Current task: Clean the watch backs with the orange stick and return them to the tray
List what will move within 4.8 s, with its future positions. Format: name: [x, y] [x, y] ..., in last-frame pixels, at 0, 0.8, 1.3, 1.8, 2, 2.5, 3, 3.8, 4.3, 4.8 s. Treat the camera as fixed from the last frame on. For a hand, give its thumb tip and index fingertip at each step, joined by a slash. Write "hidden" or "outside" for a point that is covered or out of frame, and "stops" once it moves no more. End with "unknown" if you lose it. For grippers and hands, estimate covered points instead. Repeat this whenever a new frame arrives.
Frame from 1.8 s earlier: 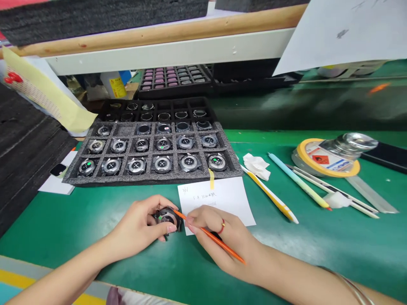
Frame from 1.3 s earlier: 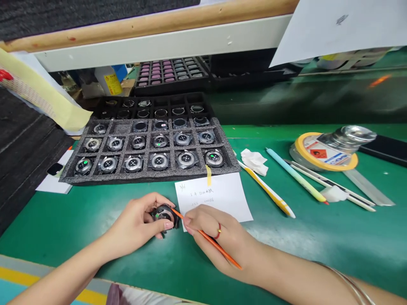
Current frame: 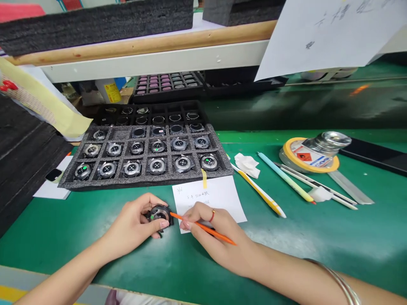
orange stick: [203, 228] [198, 221] [204, 225] [195, 222] [198, 224] [200, 223] [205, 229] [198, 227] [192, 223] [200, 230]
right hand: [192, 225]/[193, 237] [183, 218]/[187, 228] [182, 217]/[187, 227] [180, 219]/[184, 229] [180, 219]/[184, 229] [180, 217]/[186, 227] [187, 228]/[192, 238] [183, 222]/[182, 230] [181, 221]/[181, 229] [183, 222]/[184, 231]

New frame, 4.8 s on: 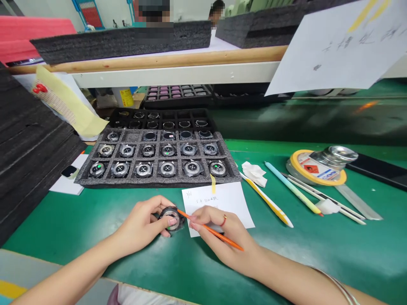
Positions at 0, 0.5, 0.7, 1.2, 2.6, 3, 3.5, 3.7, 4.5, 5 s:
orange stick: [211, 230] [211, 230] [204, 225] [211, 234] [225, 219] [322, 156] outside outside [204, 225] [209, 229]
left hand: [178, 217]/[176, 212] [177, 219]/[174, 214] [177, 218]/[175, 214] [178, 223]/[178, 218] [178, 221]/[176, 216] [168, 212]/[177, 213] [171, 213]/[172, 223] [177, 215]/[159, 220] [178, 225]/[181, 218] [178, 221]/[178, 216]
right hand: [193, 222]/[194, 230] [193, 223]/[194, 230] [192, 223]/[193, 230] [195, 228]/[194, 236] [206, 214]/[207, 221] [301, 146]/[298, 155] [382, 136]/[381, 155] [398, 133]/[398, 152] [186, 224]/[186, 229] [194, 224]/[195, 233]

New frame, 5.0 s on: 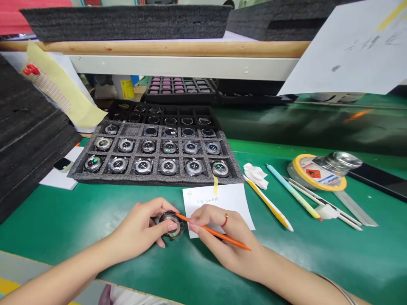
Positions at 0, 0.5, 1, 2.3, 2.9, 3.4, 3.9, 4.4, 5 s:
orange stick: [213, 232] [202, 229] [221, 240] [203, 225] [221, 238] [208, 225] [217, 222] [211, 262] [257, 214]
left hand: [178, 221]/[178, 216] [179, 221]/[179, 217] [179, 222]/[179, 218] [181, 221]/[178, 218] [180, 220]/[177, 216] [180, 219]/[176, 216] [179, 215]/[178, 207] [181, 209]/[174, 219] [178, 220]/[176, 211]
right hand: [196, 225]/[198, 235] [192, 228]/[195, 237] [199, 227]/[200, 237] [193, 227]/[200, 237] [199, 226]/[204, 239] [196, 226]/[201, 236] [196, 216]/[201, 223] [192, 243]/[191, 257] [237, 200]/[231, 202]

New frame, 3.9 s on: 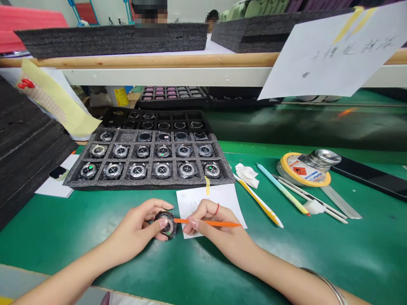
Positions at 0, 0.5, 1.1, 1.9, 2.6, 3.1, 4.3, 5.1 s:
orange stick: [207, 223] [203, 262] [241, 213] [390, 158] [198, 220] [199, 226] [199, 224] [203, 233]
left hand: [172, 218]/[172, 210] [173, 212]/[168, 222] [171, 223]/[171, 215] [170, 219]/[151, 219] [173, 229]/[177, 220] [173, 229]/[175, 220] stops
right hand: [187, 217]/[193, 225] [184, 245]/[183, 259] [224, 200]/[217, 203] [360, 142]/[339, 157] [177, 220]/[179, 225] [178, 223]/[184, 232] [179, 221]/[187, 231] [183, 226]/[187, 235]

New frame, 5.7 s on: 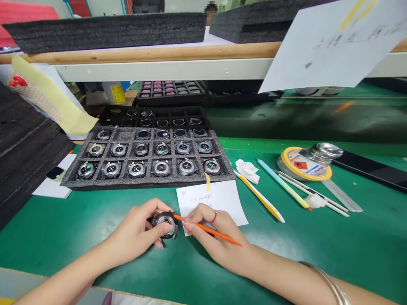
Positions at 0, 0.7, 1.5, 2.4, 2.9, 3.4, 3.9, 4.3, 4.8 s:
round black smartwatch body: [165, 225] [168, 225] [165, 220] [164, 216] [156, 209] [151, 211] [144, 218] [149, 220] [145, 218]
orange stick: [208, 230] [215, 242] [212, 247] [205, 240] [267, 208] [245, 241] stops
yellow and white toothbrush: [259, 196] [259, 196] [259, 196] [259, 196] [259, 196] [248, 185] [193, 190] [168, 209] [175, 206]
left hand: [174, 224]/[173, 215] [174, 215]/[171, 217] [171, 216]/[173, 214] [173, 211]/[171, 210] [159, 198]/[159, 200] [160, 212]/[161, 198] [153, 219]/[160, 204] [157, 221]/[164, 207] [154, 217]/[159, 203]
right hand: [189, 226]/[194, 236] [190, 230]/[193, 241] [192, 235]/[193, 245] [183, 230]/[185, 242] [237, 199]/[262, 223] [248, 190]/[256, 196] [225, 192]/[203, 182] [207, 203]/[169, 194] [214, 192]/[178, 184]

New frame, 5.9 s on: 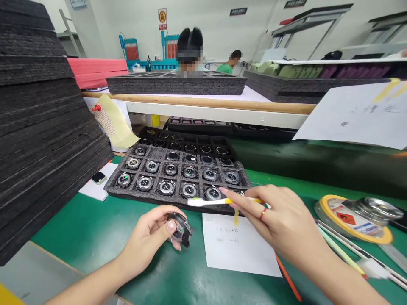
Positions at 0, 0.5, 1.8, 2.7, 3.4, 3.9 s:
round black smartwatch body: [179, 229] [179, 227] [178, 222] [177, 221] [175, 221] [172, 220]
yellow and white toothbrush: [232, 201] [224, 224] [239, 201] [226, 219] [233, 203] [229, 219]
left hand: [180, 220]/[185, 219] [183, 215]/[182, 222] [180, 213]/[184, 202] [183, 212]/[180, 208] [183, 210]/[175, 210] [179, 208]/[174, 208]
right hand: [240, 207]/[222, 195] [237, 211]/[222, 199] [241, 205]/[229, 196] [228, 213]/[218, 206] [232, 210]/[224, 202] [231, 212]/[224, 208]

